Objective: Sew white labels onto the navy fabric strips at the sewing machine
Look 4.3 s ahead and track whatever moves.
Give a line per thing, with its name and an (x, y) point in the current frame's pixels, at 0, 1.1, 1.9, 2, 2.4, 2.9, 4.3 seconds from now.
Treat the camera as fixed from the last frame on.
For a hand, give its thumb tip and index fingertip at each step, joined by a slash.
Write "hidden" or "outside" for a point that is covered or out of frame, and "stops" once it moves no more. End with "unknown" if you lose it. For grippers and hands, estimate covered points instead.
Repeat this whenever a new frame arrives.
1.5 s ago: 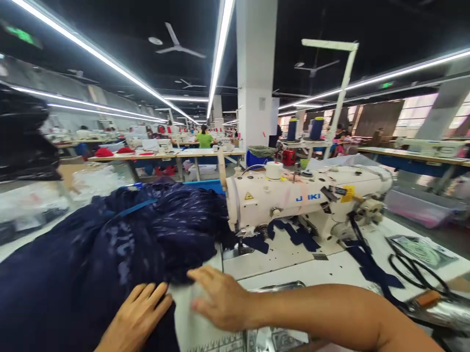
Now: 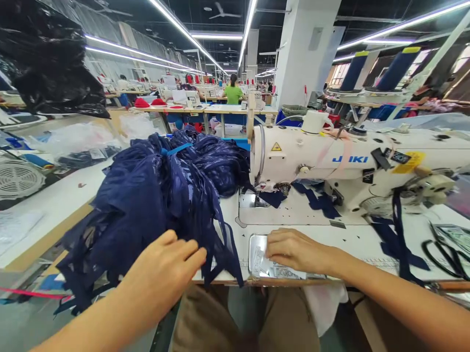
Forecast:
navy fabric strip: hidden (252, 219) (252, 226) (251, 225) (247, 227) (246, 229) (253, 214)
white printed label: hidden (283, 234) (259, 205) (259, 206) (253, 210) (254, 211) hidden
left hand: (196, 256)/(204, 261) (259, 208)/(250, 216) (262, 210)/(258, 214) (260, 210)/(257, 214) (256, 213)/(255, 215) (259, 215)/(256, 218) (248, 217)/(245, 221)
right hand: (270, 259)/(270, 267) (285, 226)/(282, 232) (263, 204)/(261, 210) (269, 200)/(264, 207) (257, 207)/(260, 212) (256, 211)/(257, 215) (258, 215)/(260, 215)

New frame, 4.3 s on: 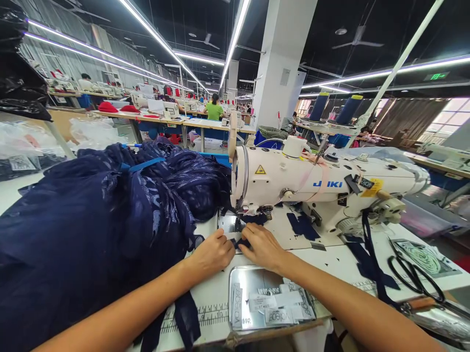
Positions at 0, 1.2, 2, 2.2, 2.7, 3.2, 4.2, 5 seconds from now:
navy fabric strip: (235, 243) (235, 241) (237, 241) (234, 243) (240, 226) stops
left hand: (229, 248)/(226, 253) (233, 246)/(235, 245) (229, 248)/(228, 255) (226, 251)/(223, 255) (237, 244)/(239, 247) (240, 239)/(242, 242) (240, 237)/(245, 236) (232, 236)/(238, 236)
right hand: (242, 245)/(243, 244) (242, 237)/(244, 244) (244, 250)/(237, 252) (244, 253)/(240, 253) (252, 234)/(241, 228) (254, 233)/(241, 228) (252, 227)/(242, 220) (248, 233)/(240, 230)

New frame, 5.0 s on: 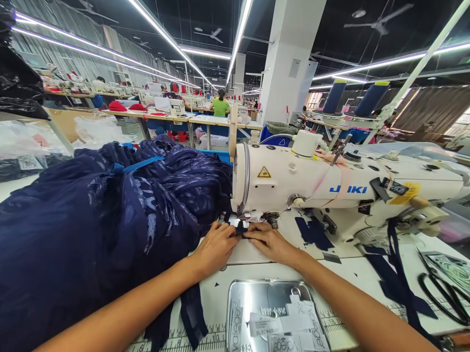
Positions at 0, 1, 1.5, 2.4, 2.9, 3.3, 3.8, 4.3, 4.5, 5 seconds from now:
left hand: (233, 242)/(240, 242) (229, 245)/(241, 238) (228, 243)/(240, 233) (231, 230)/(236, 222) (231, 229)/(236, 222) (232, 227)/(235, 222) (233, 225)/(233, 223) (202, 222)/(199, 228) (183, 271)/(184, 272) (165, 249)/(181, 243)
right hand: (251, 240)/(242, 236) (253, 241)/(242, 237) (250, 241)/(242, 232) (257, 251)/(254, 239) (260, 242)/(254, 243) (257, 243)/(252, 243) (255, 241)/(248, 239) (257, 237)/(259, 229) (257, 238)/(259, 233) (276, 252)/(272, 255)

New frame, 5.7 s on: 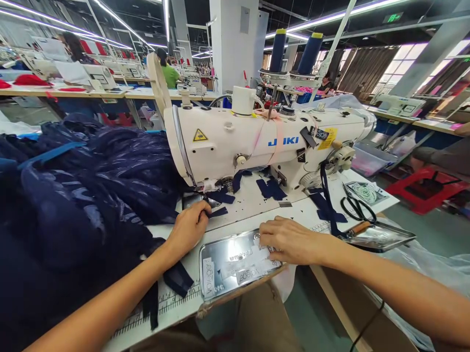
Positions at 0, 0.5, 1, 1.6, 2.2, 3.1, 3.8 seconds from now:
navy fabric strip: (215, 212) (169, 227) stops
white printed label: (258, 238) (248, 225) (232, 227) (230, 243) (226, 236) (225, 232) (226, 231)
left hand: (201, 215)/(210, 216) (213, 224)/(225, 220) (207, 237)/(195, 252) (214, 241)/(222, 230) (217, 239)/(227, 223) (220, 238)/(229, 221) (223, 238)/(224, 240)
right hand: (270, 255)/(269, 251) (266, 225)/(266, 234) (250, 217)/(256, 223) (242, 243)/(244, 243) (227, 238)/(232, 242) (225, 236)/(229, 240) (232, 226)/(237, 230)

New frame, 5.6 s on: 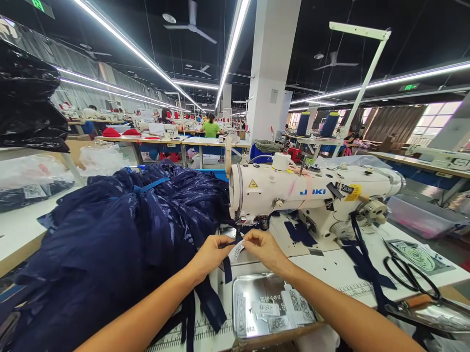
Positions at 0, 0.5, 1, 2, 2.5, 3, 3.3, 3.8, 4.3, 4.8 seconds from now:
navy fabric strip: (227, 258) (223, 261) (230, 251) (230, 249) (240, 238) (243, 239) (241, 247) stops
white printed label: (237, 251) (237, 246) (238, 246) (237, 236) (237, 230) (238, 236) (238, 239) (239, 244) stops
short navy fabric scrap: hidden hidden hidden (285, 222) (272, 227) (269, 236) (292, 241) (286, 238) stops
left hand: (246, 247)/(239, 255) (244, 247)/(237, 254) (245, 248)/(238, 254) (242, 237)/(236, 241) (240, 240)/(242, 245) (241, 246)/(237, 252) (239, 252)/(235, 257) (240, 254)/(238, 258) (240, 255)/(237, 260) (236, 255)/(232, 260)
right hand: (241, 243)/(244, 247) (241, 243)/(244, 243) (244, 245)/(246, 247) (288, 228)/(284, 230) (276, 230)/(271, 230) (272, 250)/(272, 249) (261, 245)/(261, 251) (247, 248)/(248, 254) (246, 247)/(246, 254) (250, 260)/(245, 263)

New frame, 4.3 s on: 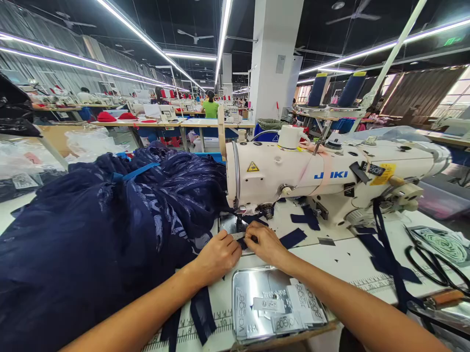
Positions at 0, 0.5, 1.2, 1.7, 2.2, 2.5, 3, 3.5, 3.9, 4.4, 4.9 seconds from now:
navy fabric strip: (242, 243) (241, 243) (240, 238) (241, 238) (241, 235) (241, 232) (240, 224) stops
left hand: (239, 248)/(236, 253) (235, 248)/(230, 253) (235, 241)/(242, 245) (234, 241)/(242, 243) (236, 238)/(242, 240) (237, 236)/(242, 237) (233, 240)/(233, 233) (229, 231)/(236, 228) (230, 233)/(240, 234) (227, 239)/(240, 234) (227, 242)/(239, 234)
right hand: (247, 238)/(247, 245) (251, 251)/(245, 254) (256, 232)/(244, 228) (255, 229)/(243, 227) (255, 228)/(243, 226) (255, 225)/(242, 224) (252, 229)/(244, 224) (250, 234)/(241, 231) stops

